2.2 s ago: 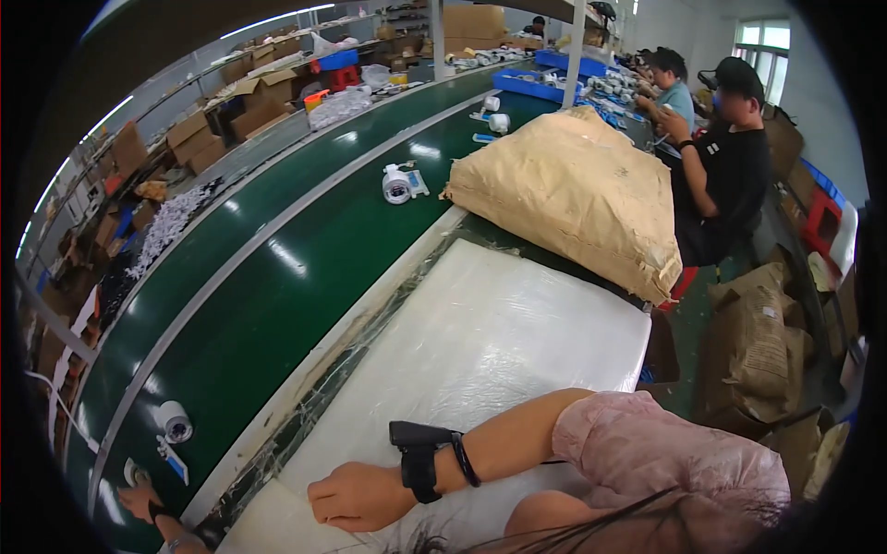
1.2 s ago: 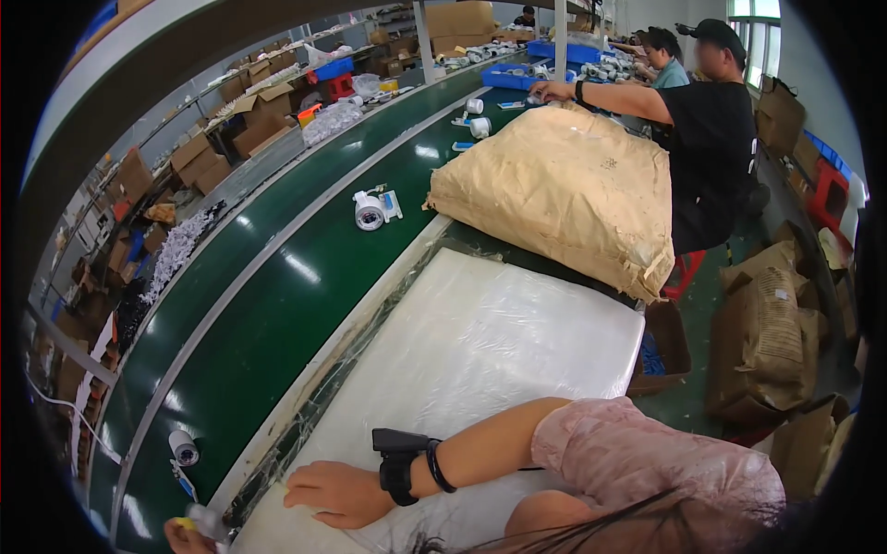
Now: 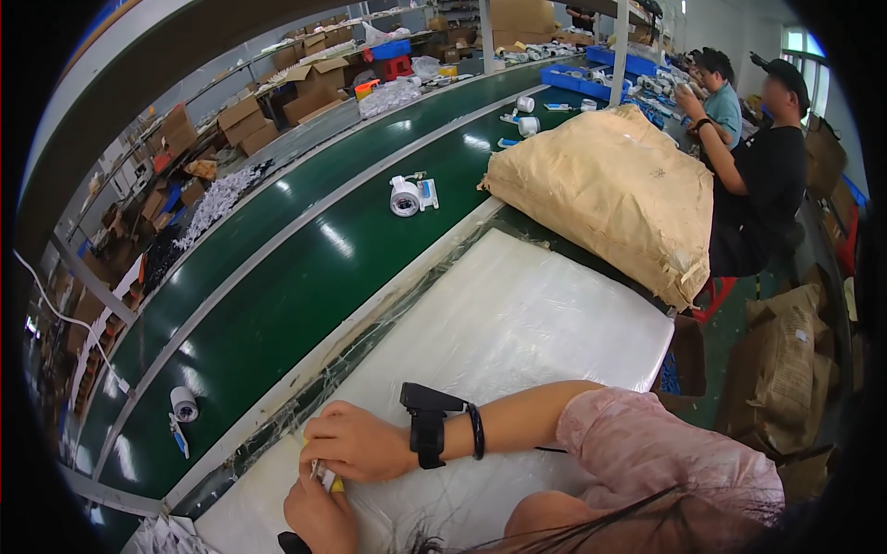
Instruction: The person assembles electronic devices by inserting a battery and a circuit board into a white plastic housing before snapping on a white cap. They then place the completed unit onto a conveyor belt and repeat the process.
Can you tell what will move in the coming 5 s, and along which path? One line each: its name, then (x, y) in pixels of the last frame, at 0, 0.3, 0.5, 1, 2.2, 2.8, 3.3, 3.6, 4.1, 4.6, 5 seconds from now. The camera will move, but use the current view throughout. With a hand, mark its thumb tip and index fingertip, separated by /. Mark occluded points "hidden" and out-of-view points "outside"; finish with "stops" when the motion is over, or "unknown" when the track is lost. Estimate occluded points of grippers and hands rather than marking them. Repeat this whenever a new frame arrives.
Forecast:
white device with round head and blue battery: (323, 474) (312, 482) (320, 477) (300, 462) (334, 463) (339, 461) (336, 463) (332, 459) (335, 461) (331, 465) (292, 459)
left hand: (338, 494)/(299, 463) (328, 490)/(289, 462) (340, 489)/(309, 466) (314, 472)/(279, 447) (326, 478)/(309, 450) (333, 481)/(320, 451) (334, 484)/(320, 453) (337, 479)/(325, 457) (328, 472)/(325, 458) (302, 469)/(310, 453) (243, 474)/(260, 457)
right hand: (325, 464)/(312, 461) (330, 478)/(315, 473) (338, 471)/(323, 466) (352, 496)/(330, 491) (341, 461)/(327, 459) (345, 461)/(331, 461) (345, 464)/(331, 462) (345, 463)/(331, 461) (341, 465)/(330, 463) (339, 465)/(321, 456) (355, 503)/(344, 498)

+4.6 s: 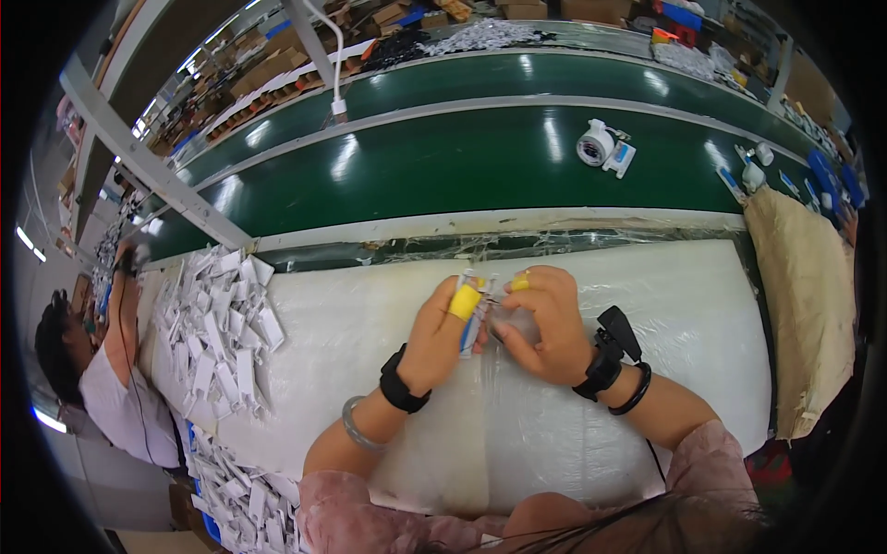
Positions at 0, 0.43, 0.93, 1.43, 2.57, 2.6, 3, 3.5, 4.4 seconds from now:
white device with round head and blue battery: (492, 313) (455, 281) (468, 214) (460, 214) (421, 200) stops
white device with round head and blue battery: (601, 147) (601, 147) (601, 147) (601, 147) (585, 159) (580, 161) (600, 321) (523, 327) (488, 335)
left hand: (471, 297)/(484, 288) (398, 261)/(424, 258) (412, 277)/(419, 250) (400, 213)/(412, 207) (518, 128)/(530, 134) (508, 129)/(521, 134) (467, 246)/(490, 261) (507, 334)/(491, 263) (462, 288)/(465, 266)
right hand: (508, 319)/(510, 300) (475, 360)/(472, 349) (474, 346)/(472, 336) (471, 339)/(471, 337) (472, 336)/(475, 334) (472, 337)/(477, 336) (519, 288)/(519, 248) (515, 289)/(521, 286) (514, 335)/(514, 329)

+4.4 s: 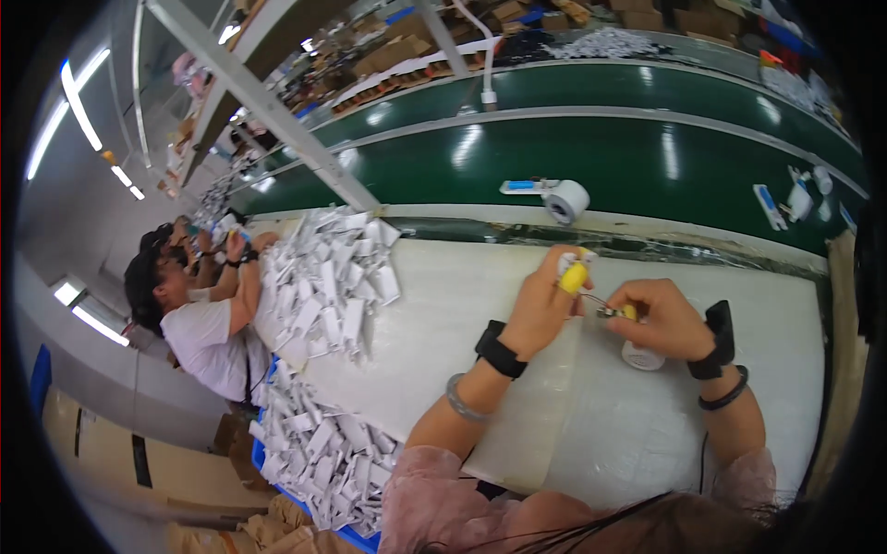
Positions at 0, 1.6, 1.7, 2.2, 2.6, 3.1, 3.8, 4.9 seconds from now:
white device with round head and blue battery: (604, 302) (616, 288) (616, 288) (614, 290) (614, 288) (620, 291) (604, 301) (515, 156)
left hand: (579, 274)/(585, 255) (600, 307)/(605, 276) (600, 309)/(606, 276) (596, 314)/(606, 278) (600, 312)/(605, 273) (597, 300)/(605, 278) (559, 260)/(572, 257) (645, 174)/(645, 155)
right hand: (616, 325)/(617, 320) (620, 305)/(621, 293) (621, 305)/(621, 293) (620, 306)/(621, 294) (618, 303)/(620, 293) (612, 306)/(615, 295) (633, 272)/(633, 262) (617, 280)/(619, 267)

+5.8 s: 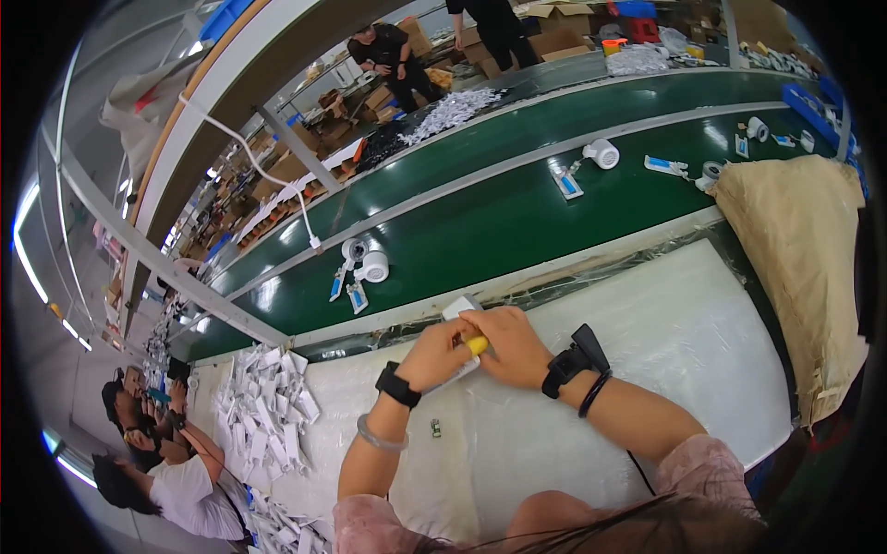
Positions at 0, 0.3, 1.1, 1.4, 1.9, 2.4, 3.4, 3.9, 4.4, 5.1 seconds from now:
white device with round head and blue battery: (464, 330) (452, 358) (402, 380) (395, 375) (389, 380) (378, 370) (387, 367) (392, 366) (393, 369) (400, 365)
left hand: (476, 345)/(476, 336) (479, 378)/(476, 348) (439, 370)/(446, 352) (437, 368)/(442, 343) (451, 360)/(458, 344) (446, 365)/(446, 330) (460, 369)/(460, 339) (463, 372)/(465, 347) (460, 376)/(464, 350) (455, 364)/(461, 349)
right hand: (487, 348)/(466, 318) (483, 348)/(474, 337) (473, 395)/(470, 384) (471, 390)/(462, 376) (479, 355)/(479, 348) (477, 353)/(470, 345) (481, 360)/(472, 354) (481, 364)/(471, 357) (477, 366)/(470, 359) (472, 367)/(468, 359)

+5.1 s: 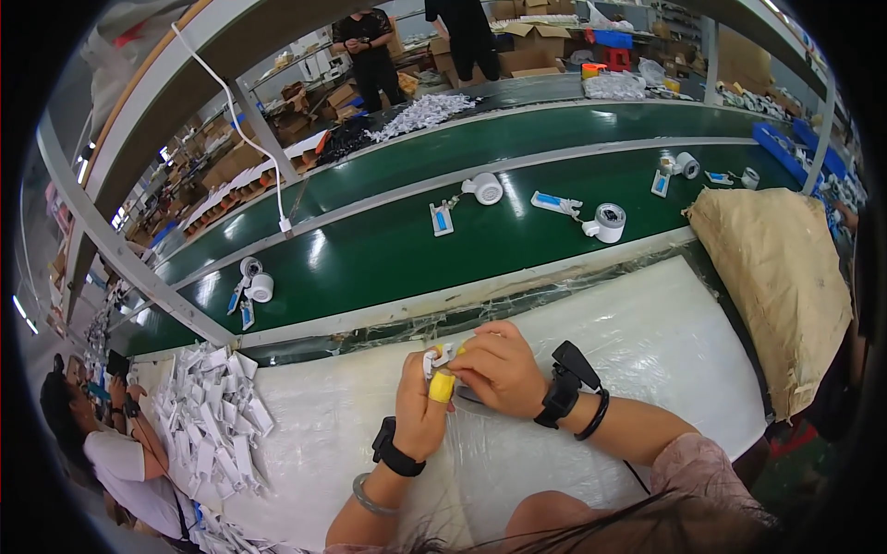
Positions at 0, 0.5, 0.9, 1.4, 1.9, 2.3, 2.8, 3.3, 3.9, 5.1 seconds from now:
white device with round head and blue battery: (445, 370) (445, 370) (448, 370) (450, 372) (456, 371) (455, 375) (460, 375) (456, 376) (454, 373) (261, 291)
white device with round head and blue battery: (475, 193) (475, 193) (475, 193) (475, 193) (475, 193) (475, 193) (475, 193) (475, 193) (475, 193) (370, 223)
left hand: (439, 371)/(443, 355) (447, 373)/(448, 358) (452, 372)/(455, 360) (450, 375)/(454, 359) (453, 373)/(456, 354) (454, 375)/(458, 361) (459, 373)/(463, 363) (454, 376)/(459, 361) (450, 373)/(460, 366) (344, 251)/(329, 242)

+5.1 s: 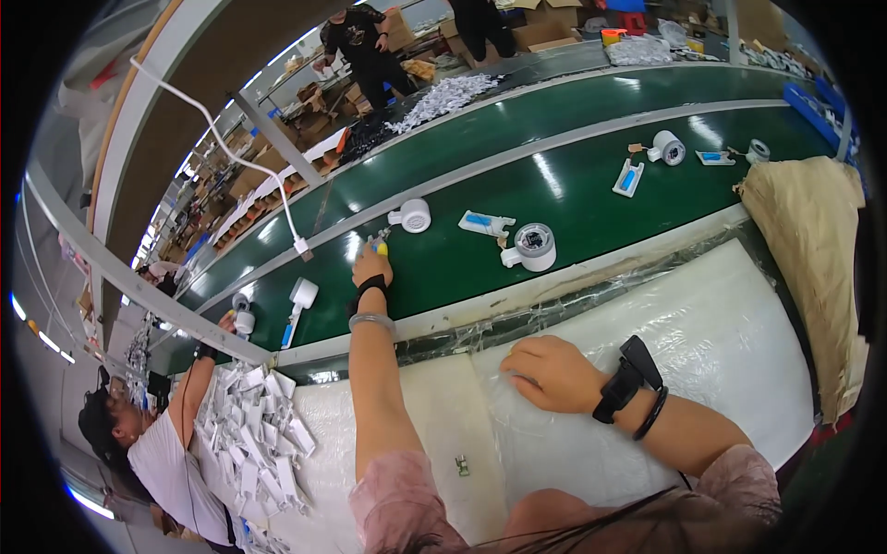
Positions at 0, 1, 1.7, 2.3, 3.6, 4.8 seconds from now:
white device with round head and blue battery: (402, 222) (424, 317) (508, 399) (483, 380) (500, 379) (494, 376)
left hand: (378, 252)/(362, 245) (432, 310)/(438, 301) (474, 372)/(481, 358) (477, 358)/(487, 346) (495, 386)/(506, 344) (485, 358)/(495, 344)
right hand: (515, 379)/(507, 370) (516, 369)/(505, 350) (521, 407)/(512, 394) (523, 354)/(522, 348) (525, 372)/(520, 367) (519, 369)/(515, 349)

